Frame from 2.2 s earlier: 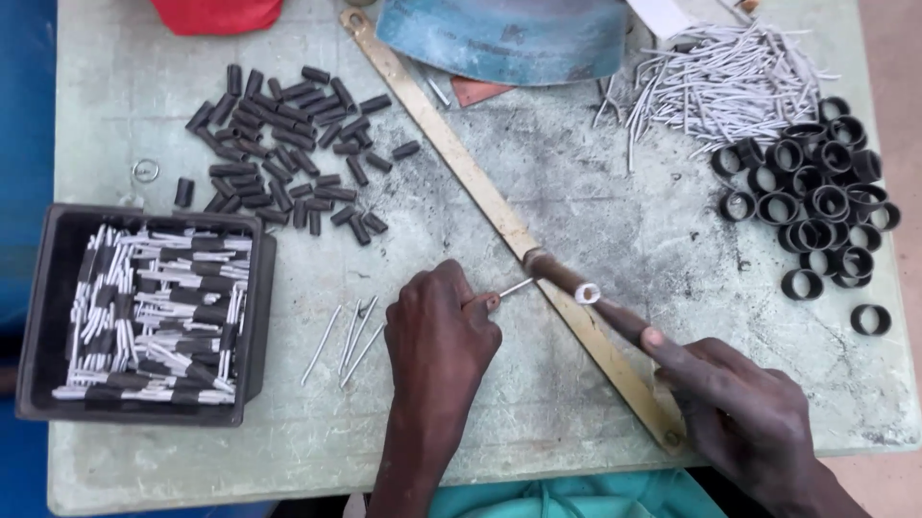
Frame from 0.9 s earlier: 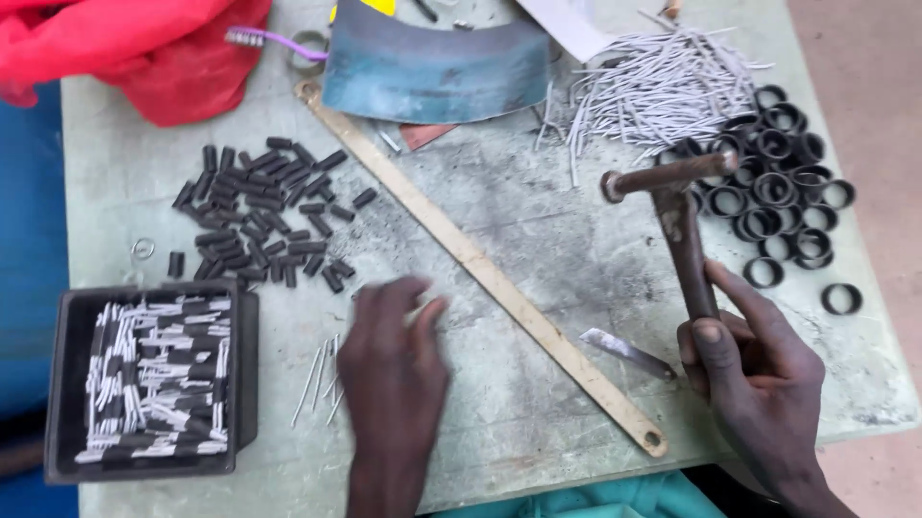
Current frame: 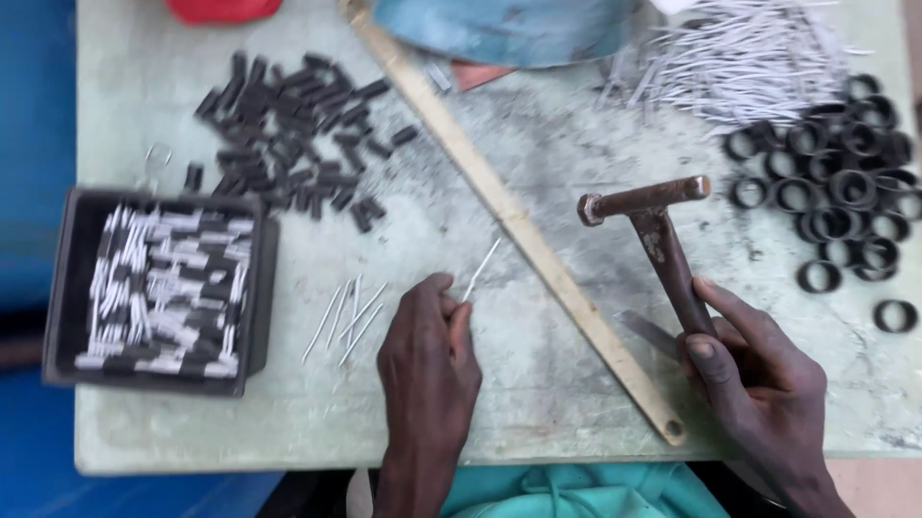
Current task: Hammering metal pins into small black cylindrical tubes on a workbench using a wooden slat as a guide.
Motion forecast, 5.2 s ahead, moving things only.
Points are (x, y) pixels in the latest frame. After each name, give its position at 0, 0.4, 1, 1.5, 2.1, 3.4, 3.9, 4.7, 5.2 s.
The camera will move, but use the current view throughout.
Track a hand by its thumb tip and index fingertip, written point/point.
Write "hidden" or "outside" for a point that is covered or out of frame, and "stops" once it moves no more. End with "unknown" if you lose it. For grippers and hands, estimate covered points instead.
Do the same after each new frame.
metal hammer: (667, 263) (616, 283) (600, 284) (622, 303) (659, 254) (578, 272) (576, 269) (569, 271) (618, 244)
left hand: (464, 307)/(452, 280) (467, 309)/(470, 296) (473, 305)/(473, 307) (472, 308)/(474, 304) (470, 306)/(472, 304) (460, 312)/(460, 302) (436, 344)/(443, 310) (448, 320)/(445, 293) (451, 313)/(450, 294)
right hand: (694, 343)/(705, 283) (653, 364)/(660, 311) (652, 358)/(651, 312) (666, 360)/(652, 342) (699, 335)/(704, 283) (638, 342)/(629, 301) (627, 332)/(619, 285) (625, 332)/(607, 285) (669, 318)/(662, 263)

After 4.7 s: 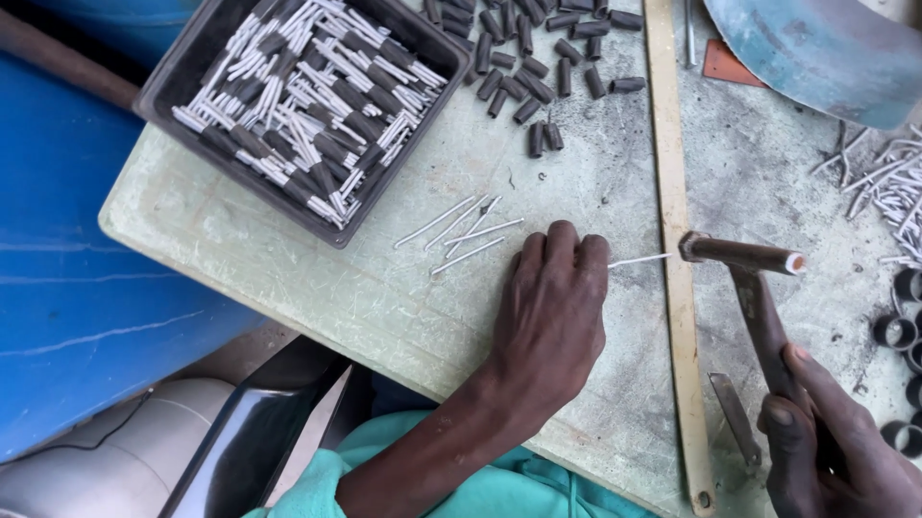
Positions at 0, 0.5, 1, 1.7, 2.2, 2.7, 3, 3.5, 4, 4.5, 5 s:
metal hammer: (758, 314) (800, 313) (773, 310) (722, 318) (747, 315) (746, 311) (751, 313) (748, 319) (754, 323) (754, 330) (781, 338)
thin silver metal pin: (635, 260) (635, 258) (635, 260) (625, 259) (627, 266) (640, 277) (649, 282) (642, 284) (638, 270) (636, 278) (642, 277)
left hand: (573, 290)/(597, 263) (585, 285)/(605, 267) (592, 273)/(608, 265) (573, 288)/(602, 267) (571, 280)/(588, 272) (587, 283)/(593, 294) (595, 275)/(595, 277) (594, 286)/(594, 295) (587, 275)/(592, 281) (573, 278)/(586, 290) (577, 276)/(589, 288)
right hand: (790, 402)/(802, 349) (820, 409)/(836, 354) (811, 405)/(815, 348) (775, 400)/(768, 349) (792, 395)/(792, 348) (781, 394)/(787, 343) (785, 393)/(791, 345) (785, 402)/(786, 352) (788, 410)/(795, 356) (793, 413)/(793, 357) (815, 424)/(824, 372)

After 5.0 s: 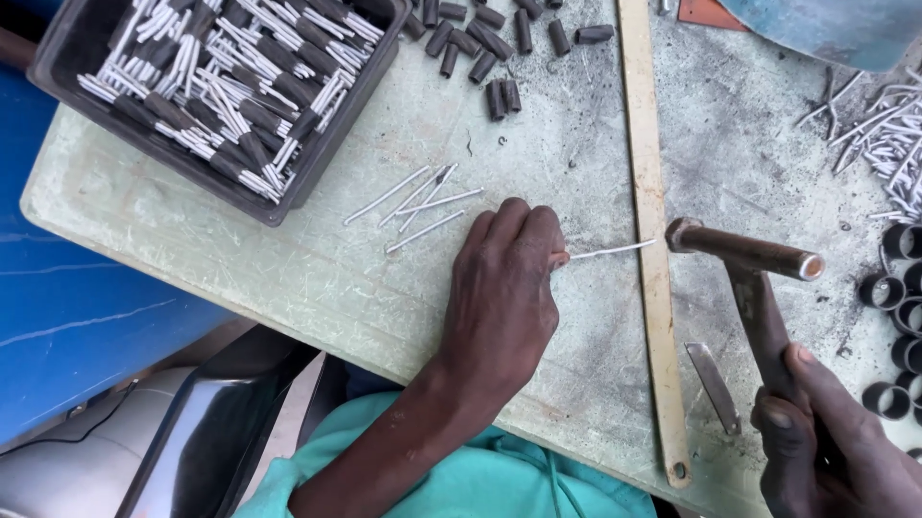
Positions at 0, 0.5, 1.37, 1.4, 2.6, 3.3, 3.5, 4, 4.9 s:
metal hammer: (758, 311) (708, 300) (794, 302) (813, 306) (770, 290) (726, 295) (729, 286) (687, 278) (670, 284)
thin silver metal pin: (609, 250) (602, 252) (610, 246) (612, 246) (560, 234) (616, 226) (614, 220) (598, 224) (586, 227)
left hand: (542, 252)/(552, 264) (540, 255)/(558, 263) (548, 256)/(558, 263) (551, 258)/(559, 264) (504, 247)/(520, 253) (549, 270)/(579, 246) (556, 256)/(577, 238) (544, 268)/(575, 229) (536, 263)/(575, 238)
right hand: (790, 401)/(801, 347) (736, 385)/(749, 341) (804, 399)/(838, 344) (814, 404)/(853, 345) (772, 382)/(795, 326) (753, 392)/(763, 339) (757, 383)/(769, 330) (724, 363)/(732, 319) (707, 365)/(719, 324)

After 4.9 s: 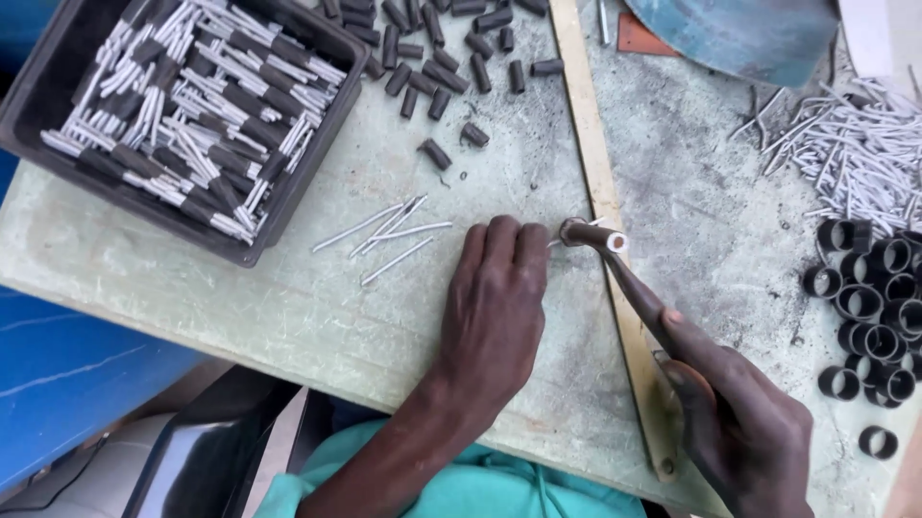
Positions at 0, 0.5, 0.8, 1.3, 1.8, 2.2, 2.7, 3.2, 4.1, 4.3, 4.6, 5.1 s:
metal hammer: (634, 291) (668, 284) (679, 272) (678, 267) (694, 301) (756, 296) (802, 299) outside outside outside (899, 323) (817, 314)
thin silver metal pin: (553, 243) (554, 239) (555, 225) (564, 243) (560, 244) (567, 240) (450, 208) stops
slightly curved silver metal pin: (756, 115) (756, 115) (756, 115) (756, 115) (756, 115) (756, 115) (756, 115) (756, 115) (695, 192) (670, 169) (601, 241) (594, 253)
crooked wavy metal pin: hidden hidden hidden hidden hidden hidden hidden hidden (711, 181) (692, 210) (666, 250) (666, 250)
left hand: (509, 281)/(543, 255) (518, 258)/(517, 258) (511, 240)/(501, 246) (517, 233)/(498, 254) (515, 240)/(507, 251) (519, 239)/(512, 245) (420, 236)/(419, 231) (766, 181)/(775, 174) (676, 216)/(680, 217) (643, 223)/(652, 232) (561, 280)/(571, 270) (566, 278)/(567, 275)
right hand: (675, 364)/(681, 325) (704, 370)/(715, 321) (712, 362)/(729, 311) (714, 354)/(730, 307) (725, 388)/(739, 342) (760, 392)/(800, 340) (807, 399)/(828, 338) outside outside outside (886, 413)/(908, 346) (815, 410)/(832, 341)

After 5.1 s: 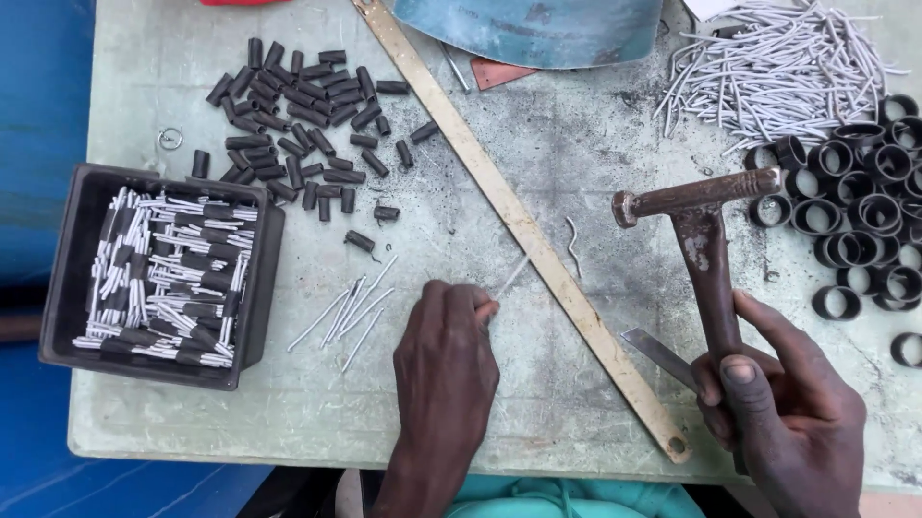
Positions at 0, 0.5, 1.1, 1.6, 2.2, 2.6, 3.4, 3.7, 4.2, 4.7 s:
metal hammer: (709, 270) (640, 287) (601, 293) (593, 327) (620, 290) (588, 289) (623, 288) (620, 290) (682, 260) (652, 273)
slightly curved silver metal pin: (510, 278) (522, 287) (510, 289) (511, 271) (506, 271) (504, 283) (500, 287) (499, 286) (515, 301) (499, 269)
left hand: (487, 310)/(485, 308) (502, 323)/(479, 311) (489, 312)/(468, 329) (481, 322)/(465, 331) (485, 318)/(463, 332) (487, 316)/(462, 334) (475, 330)/(459, 331) (471, 317)/(462, 319) (460, 291)/(487, 293) (481, 294)/(481, 294)
right hand: (731, 364)/(736, 290) (676, 372)/(681, 311) (666, 366)/(655, 316) (661, 367)/(628, 343) (669, 348)/(641, 317) (655, 345)/(626, 311) (679, 359)/(675, 317) (671, 361)/(670, 315) (718, 352)/(732, 294) (695, 355)/(704, 305)

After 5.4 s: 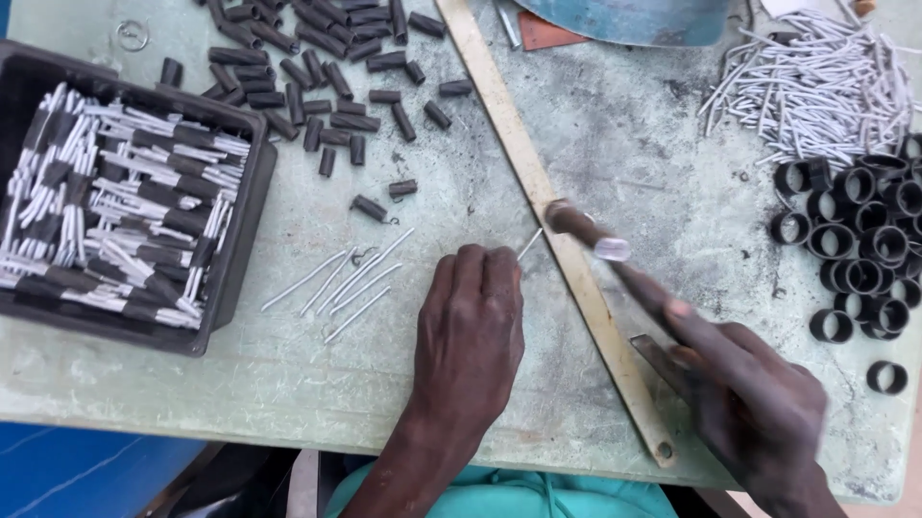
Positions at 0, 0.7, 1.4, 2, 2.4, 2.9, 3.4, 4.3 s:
metal hammer: (637, 283) (632, 289) (652, 288) (641, 292) (684, 269) (714, 272) (696, 277) (680, 280)
slightly curved silver metal pin: (529, 245) (533, 247) (544, 242) (541, 242) (522, 265) (518, 261) (513, 257) (516, 265)
left hand: (508, 272)/(512, 267) (498, 290)/(518, 271) (513, 270)/(525, 272) (509, 274)/(526, 266) (466, 284)/(480, 267) (535, 243)/(535, 248) (457, 277)/(498, 241) (468, 284)/(473, 291)
right hand: (668, 344)/(675, 316) (684, 348)/(665, 320) (696, 351)/(700, 318) (688, 350)/(679, 327) (717, 356)/(731, 309) (742, 365)/(765, 315) (726, 365)/(741, 316) (713, 365)/(732, 316)

